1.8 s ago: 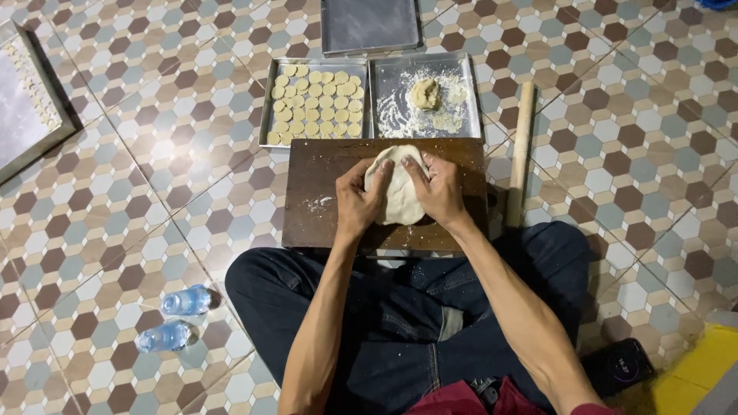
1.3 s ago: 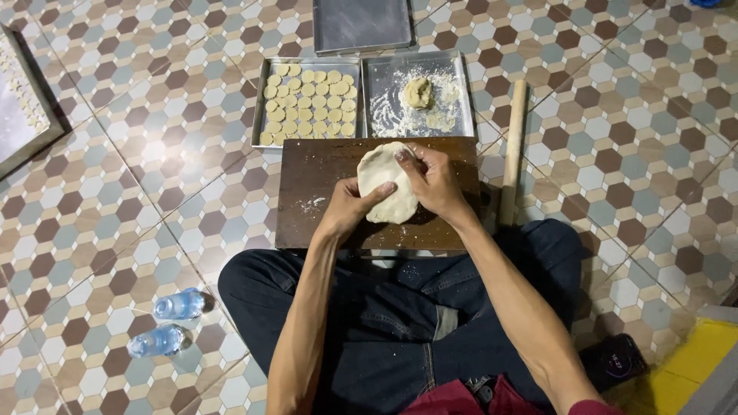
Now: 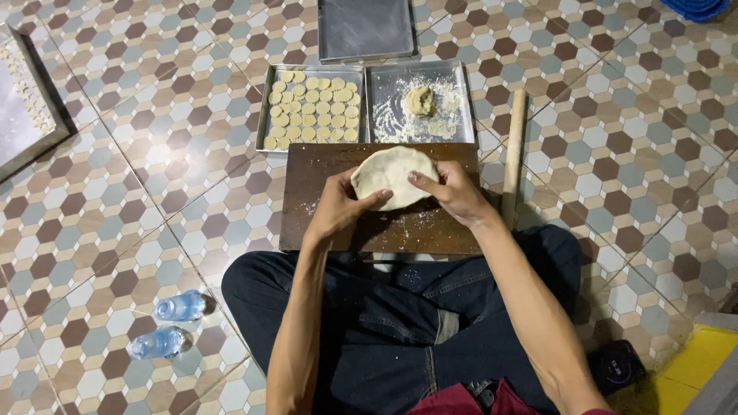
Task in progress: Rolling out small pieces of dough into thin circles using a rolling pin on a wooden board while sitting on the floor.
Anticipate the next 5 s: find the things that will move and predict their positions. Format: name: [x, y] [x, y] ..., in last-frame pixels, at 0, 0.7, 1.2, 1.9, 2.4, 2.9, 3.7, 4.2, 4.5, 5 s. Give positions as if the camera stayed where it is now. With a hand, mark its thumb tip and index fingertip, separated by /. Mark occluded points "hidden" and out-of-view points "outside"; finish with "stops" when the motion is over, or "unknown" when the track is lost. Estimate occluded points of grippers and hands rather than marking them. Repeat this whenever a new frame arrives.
flattened piece of dough: [393, 178] [395, 180] [394, 191] [389, 192] [438, 182] [440, 198] [440, 198] [440, 198] [440, 198] [435, 205]
left hand: [395, 201]/[384, 189] [383, 167]/[382, 192] [380, 169]/[375, 194] [362, 159]/[371, 185] [356, 165]/[358, 182] [373, 187]/[375, 185] [366, 175]/[370, 181] [349, 163]/[361, 175] [370, 178]/[363, 183] [415, 215]/[423, 192]
right hand: [414, 182]/[410, 180] [399, 178]/[402, 185] [394, 169]/[397, 178] [383, 170]/[381, 179] [446, 160]/[445, 164] [431, 125]/[432, 127] [391, 154]/[380, 152] [403, 123]/[398, 120] [434, 157]/[428, 153] [454, 217]/[439, 208]

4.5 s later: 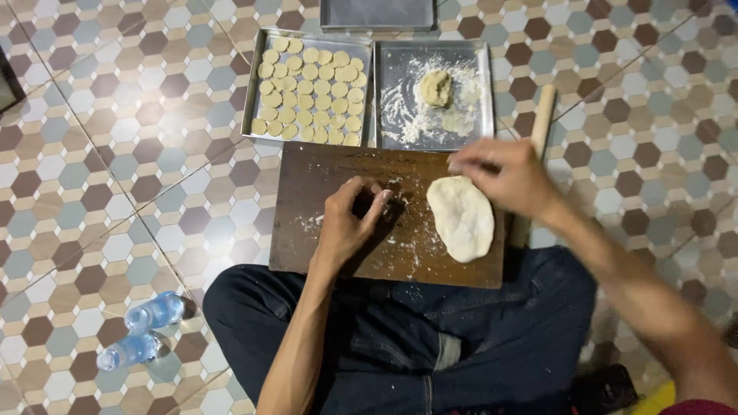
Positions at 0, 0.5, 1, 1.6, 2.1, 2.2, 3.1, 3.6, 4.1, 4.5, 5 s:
flattened piece of dough: [461, 218] [456, 224] [448, 217] [396, 224] [399, 223] [400, 224] [403, 216] [405, 215] [405, 217] [403, 218] [393, 223]
left hand: [388, 193]/[379, 196] [433, 235]/[445, 209] [438, 214]/[434, 181] [344, 241]/[368, 229] [388, 248]/[377, 200] [389, 252]/[377, 202] [403, 224]/[387, 188] [404, 221]/[388, 185] [406, 222]/[387, 188] [393, 214]/[379, 178] [322, 224]/[369, 198]
right hand: [462, 169]/[456, 165] [476, 241]/[460, 230] [461, 222]/[467, 197] [401, 253]/[398, 249] [381, 269]/[386, 223] [398, 263]/[396, 220] [426, 99]/[411, 85] [426, 124]/[419, 116] [426, 135]/[419, 137] [442, 103]/[437, 94] [401, 229]/[380, 212]

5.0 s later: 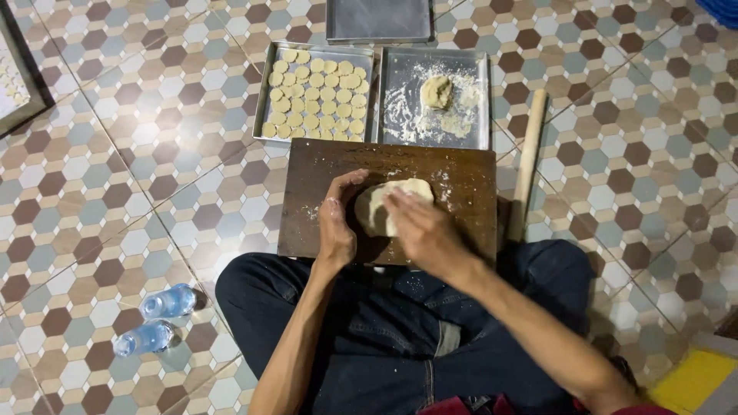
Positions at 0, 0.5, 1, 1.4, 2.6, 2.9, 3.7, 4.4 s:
wooden rolling pin: [527, 166] [527, 166] [527, 166] [527, 166] [516, 165] [520, 162] [497, 98] [386, 186]
left hand: [326, 199]/[369, 180] [403, 243]/[391, 196] [372, 175]/[372, 167] [270, 108]/[272, 111] [273, 116]/[270, 119] [272, 106]/[271, 109] [282, 53]/[279, 50] [373, 126]/[364, 129]
right hand: [400, 212]/[380, 195] [414, 227]/[407, 193] [415, 198]/[416, 198] [421, 199]/[424, 193] [512, 172]/[523, 178] [509, 170]/[521, 175] [506, 138]/[519, 118] [431, 152]/[427, 148]

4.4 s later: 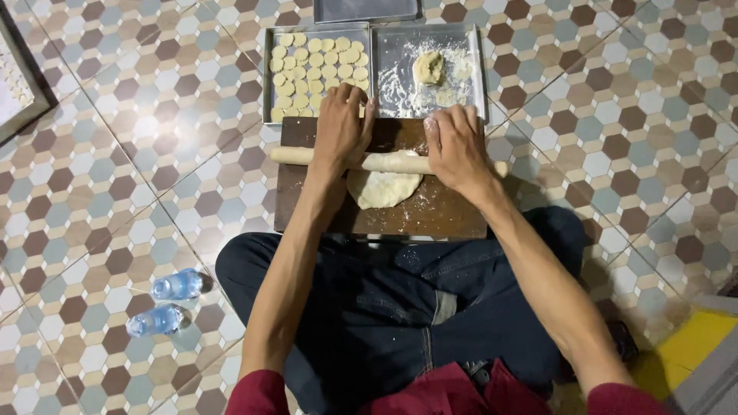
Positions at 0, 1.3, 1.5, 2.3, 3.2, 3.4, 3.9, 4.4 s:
flattened piece of dough: [384, 181] [393, 184] [386, 175] [393, 201] stops
wooden rolling pin: [389, 161] [390, 200] [388, 179] [392, 221] [397, 225] [395, 221] [399, 226] [401, 196]
left hand: [372, 100]/[364, 104] [375, 170]/[350, 137] [358, 124]/[343, 102] [359, 209]/[362, 182] [374, 241]/[363, 216] [385, 236]/[379, 214] [382, 241]/[373, 219] [379, 214]/[372, 195]
right hand: [432, 123]/[429, 121] [421, 171]/[440, 136] [416, 129]/[442, 91] [422, 221]/[433, 176] [435, 231]/[434, 221] [435, 229]/[432, 217] [435, 236]/[432, 220] [440, 200]/[440, 184]

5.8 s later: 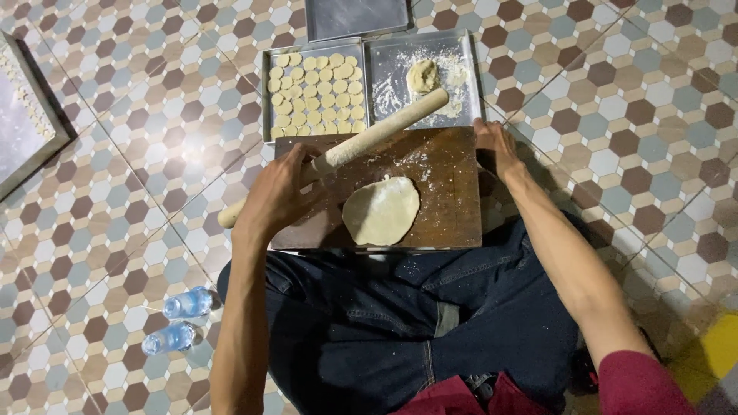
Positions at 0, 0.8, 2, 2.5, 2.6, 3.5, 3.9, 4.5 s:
wooden rolling pin: [334, 158] [360, 79] [380, 92] stops
left hand: [317, 191]/[316, 158] [346, 97]/[347, 100] [384, 109]/[376, 104] [386, 110]/[379, 104] [385, 111]/[379, 104] [386, 110]/[381, 102] [393, 110]/[386, 104] [386, 108]/[380, 103]
right hand: [471, 124]/[473, 138] [497, 102]/[493, 103] [401, 88]/[387, 72] [412, 91]/[401, 74] [411, 91]/[400, 75] [394, 88]/[385, 67] [405, 93]/[392, 71] [423, 87]/[416, 68]

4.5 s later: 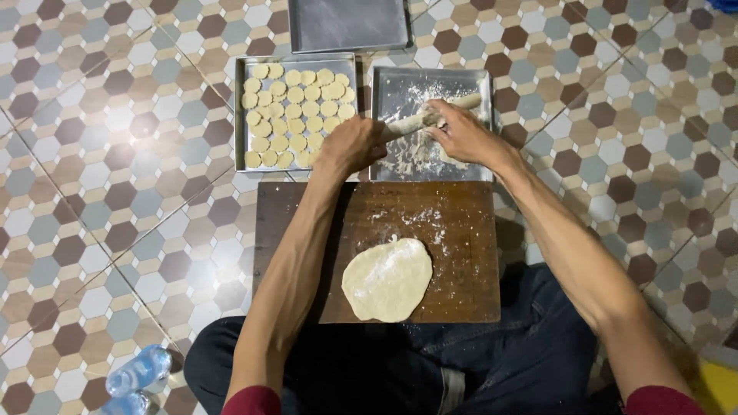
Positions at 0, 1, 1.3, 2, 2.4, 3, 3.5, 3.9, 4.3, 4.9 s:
wooden rolling pin: [385, 131] [397, 136] [396, 135] [403, 136] [406, 135] [407, 137] [401, 135] [405, 134] [405, 142] [406, 142]
left hand: [389, 151]/[382, 143] [395, 152]/[392, 143] [391, 142]/[388, 133] [398, 149]/[398, 143] [405, 148]/[400, 146] [407, 152]/[390, 153] [406, 153]/[389, 149] [408, 150]/[386, 154] [402, 161]/[390, 157] [402, 159]/[405, 145]
right hand: [433, 133]/[426, 109] [440, 136]/[432, 113] [438, 140]/[428, 116] [429, 141]/[416, 113] [435, 137]/[421, 111] [432, 140]/[420, 114] [451, 138]/[443, 113] [440, 139]/[426, 112] [436, 142]/[419, 114] [435, 147]/[423, 121]

